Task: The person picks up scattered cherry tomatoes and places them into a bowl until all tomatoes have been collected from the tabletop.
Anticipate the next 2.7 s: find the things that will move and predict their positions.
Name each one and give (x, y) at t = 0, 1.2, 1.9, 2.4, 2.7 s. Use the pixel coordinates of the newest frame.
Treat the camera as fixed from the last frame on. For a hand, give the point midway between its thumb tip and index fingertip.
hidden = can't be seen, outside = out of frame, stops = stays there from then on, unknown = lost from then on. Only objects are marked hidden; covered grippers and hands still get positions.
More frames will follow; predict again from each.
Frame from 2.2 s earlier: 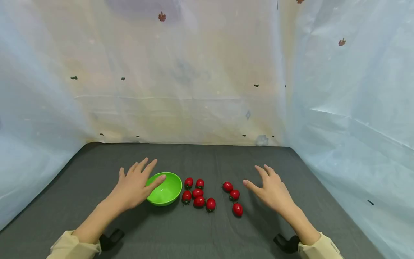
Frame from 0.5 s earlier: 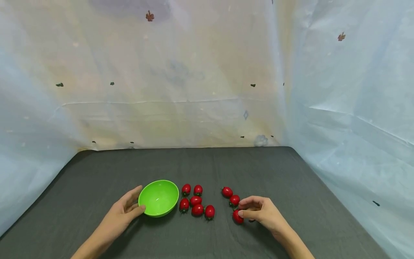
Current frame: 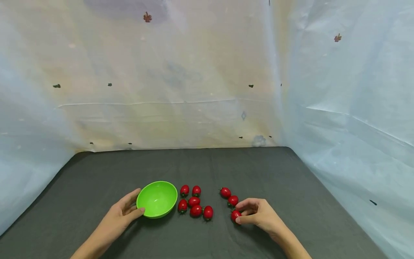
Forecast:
red cherry tomato: (236, 216) (235, 215) (234, 214) (221, 197) (201, 190)
right hand: (234, 216) (232, 216) (228, 215) (214, 199) (196, 191)

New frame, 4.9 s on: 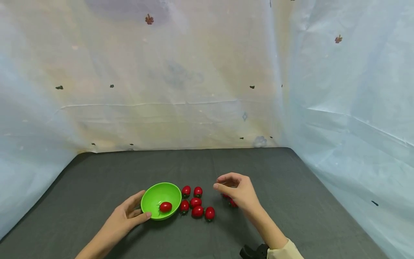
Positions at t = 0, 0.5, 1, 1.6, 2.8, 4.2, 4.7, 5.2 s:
red cherry tomato: (234, 204) (234, 204) (234, 204) (234, 204) (235, 205) (235, 202) (235, 201) (223, 201)
right hand: (213, 185) (233, 194) (234, 194) (235, 196) (229, 206) (230, 203) (230, 201) (217, 202)

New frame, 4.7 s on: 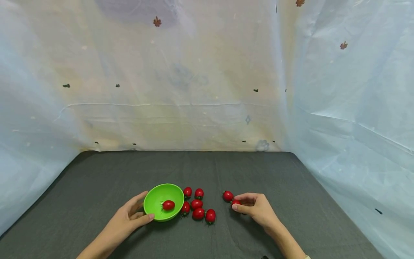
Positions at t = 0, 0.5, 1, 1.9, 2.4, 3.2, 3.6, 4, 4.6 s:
red cherry tomato: (236, 204) (224, 204) (200, 199) (179, 197) (176, 201) (170, 203) stops
right hand: (231, 204) (218, 204) (193, 201) (172, 199) (169, 202) (173, 202) (196, 193) (215, 188) (221, 192)

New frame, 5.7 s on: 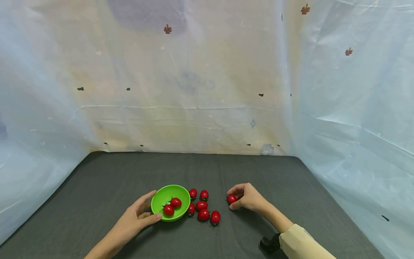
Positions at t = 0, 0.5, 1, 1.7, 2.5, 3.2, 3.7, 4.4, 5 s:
red cherry tomato: (232, 200) (232, 200) (231, 200) (225, 196) (196, 195) (183, 202) (182, 202) (181, 202) (175, 212)
right hand: (226, 203) (226, 203) (224, 203) (220, 197) (190, 196) (176, 203) (175, 204) (174, 204) (180, 200)

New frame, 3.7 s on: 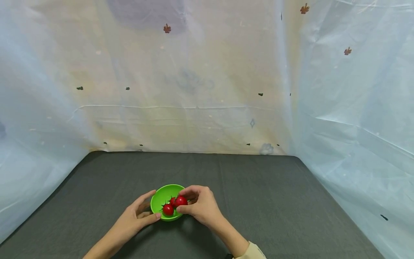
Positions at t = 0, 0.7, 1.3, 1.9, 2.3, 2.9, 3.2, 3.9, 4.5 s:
red cherry tomato: (181, 201) (180, 202) (175, 211) stops
right hand: (174, 204) (173, 203) (179, 199) (210, 201) (211, 210) (210, 215) (209, 218) (212, 222) (211, 223)

